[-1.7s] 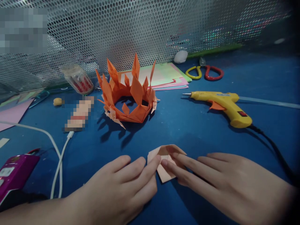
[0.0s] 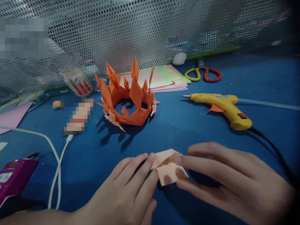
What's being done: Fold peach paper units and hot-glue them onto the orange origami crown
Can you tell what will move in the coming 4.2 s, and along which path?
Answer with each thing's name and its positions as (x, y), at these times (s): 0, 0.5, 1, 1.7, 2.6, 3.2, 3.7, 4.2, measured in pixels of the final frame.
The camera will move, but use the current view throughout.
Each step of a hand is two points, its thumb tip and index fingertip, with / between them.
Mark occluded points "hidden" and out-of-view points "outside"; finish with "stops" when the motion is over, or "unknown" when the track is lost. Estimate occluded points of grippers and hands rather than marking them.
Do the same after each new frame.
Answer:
left hand: (156, 192)/(158, 171) (147, 184)/(161, 161) (152, 194)/(165, 170) (147, 190)/(155, 172) (143, 199)/(165, 175) (152, 217)/(166, 169) (151, 214)/(167, 165) (152, 211)/(164, 165)
right hand: (184, 171)/(169, 159) (178, 168)/(156, 159) (185, 167)/(162, 160) (187, 171)/(205, 165) (180, 165)/(190, 162) (188, 169)/(177, 167) (189, 168)/(173, 173) (198, 185)/(169, 180)

